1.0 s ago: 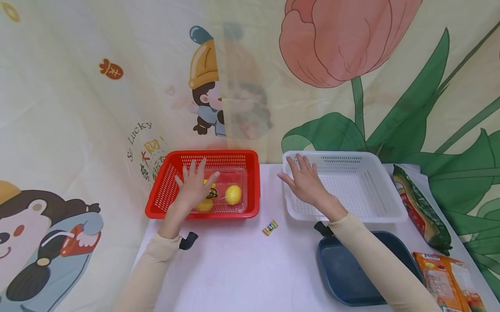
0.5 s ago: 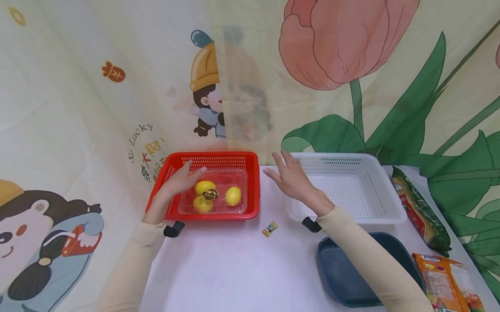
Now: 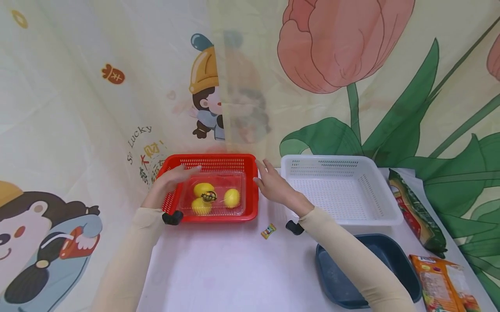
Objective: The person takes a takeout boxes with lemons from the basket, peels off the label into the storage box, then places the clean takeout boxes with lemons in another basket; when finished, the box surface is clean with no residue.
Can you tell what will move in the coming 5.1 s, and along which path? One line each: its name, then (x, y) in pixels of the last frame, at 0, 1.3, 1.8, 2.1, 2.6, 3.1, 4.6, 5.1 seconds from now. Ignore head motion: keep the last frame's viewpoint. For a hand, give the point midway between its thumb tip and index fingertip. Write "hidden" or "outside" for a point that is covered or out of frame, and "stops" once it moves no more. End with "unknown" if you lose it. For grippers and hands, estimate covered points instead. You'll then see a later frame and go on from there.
clear plastic takeout box with lemons: (212, 193) (214, 194) (213, 193) (212, 192) (212, 190) (211, 186) (205, 200) (206, 221)
round black and gold label sticker: (209, 196) (209, 196) (210, 194) (209, 193) (209, 192) (207, 188) (197, 202) (196, 224)
left hand: (192, 168) (192, 179) (194, 175) (194, 174) (195, 174) (193, 171) (185, 175) (185, 190)

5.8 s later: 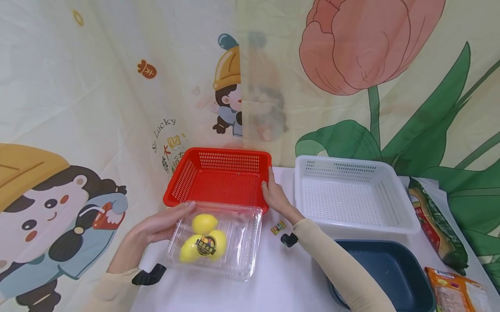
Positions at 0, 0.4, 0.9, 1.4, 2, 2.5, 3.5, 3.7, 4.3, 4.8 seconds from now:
clear plastic takeout box with lemons: (216, 240) (217, 251) stops
round black and gold label sticker: (205, 245) (208, 257) (212, 256) (212, 253) (211, 252) (211, 252) (211, 252) (208, 254) hidden hidden
left hand: (196, 206) (196, 213) (199, 215) stops
right hand: (265, 173) (265, 173) (265, 173) (264, 173) (263, 172) (248, 169) (200, 251) (202, 257) (207, 261) (209, 260)

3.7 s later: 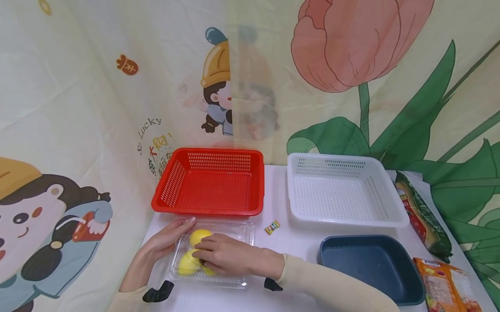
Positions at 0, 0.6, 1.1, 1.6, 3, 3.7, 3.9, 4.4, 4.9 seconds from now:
round black and gold label sticker: (202, 260) hidden hidden (219, 249) (349, 249) (355, 262) stops
right hand: (196, 263) (202, 267) (203, 267) (216, 253) (347, 249) (352, 263) stops

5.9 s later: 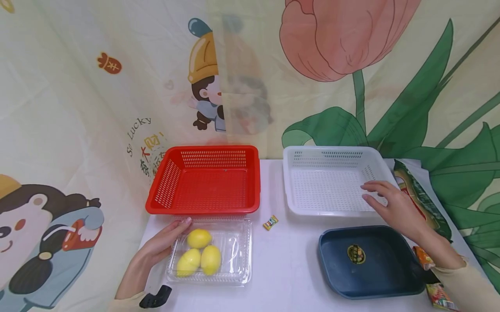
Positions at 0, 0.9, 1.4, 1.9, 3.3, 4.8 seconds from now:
clear plastic takeout box with lemons: (210, 251) (210, 251) (210, 251) (210, 252) (207, 258) (266, 203)
left hand: (190, 218) (190, 219) (189, 221) (189, 222) (181, 227) (246, 167)
right hand: (362, 194) (379, 168) (378, 169) (381, 172) (385, 174) (386, 174)

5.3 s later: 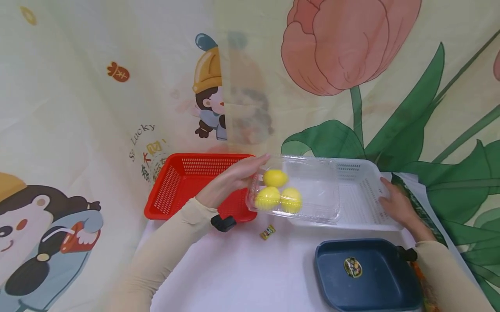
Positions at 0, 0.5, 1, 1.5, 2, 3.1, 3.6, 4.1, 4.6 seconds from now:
clear plastic takeout box with lemons: (295, 188) (323, 181) (336, 178) (344, 184) (342, 186) (341, 189) stops
left hand: (273, 159) (294, 154) (304, 153) (312, 161) (311, 165) (309, 169) (306, 169) (306, 171) (304, 166)

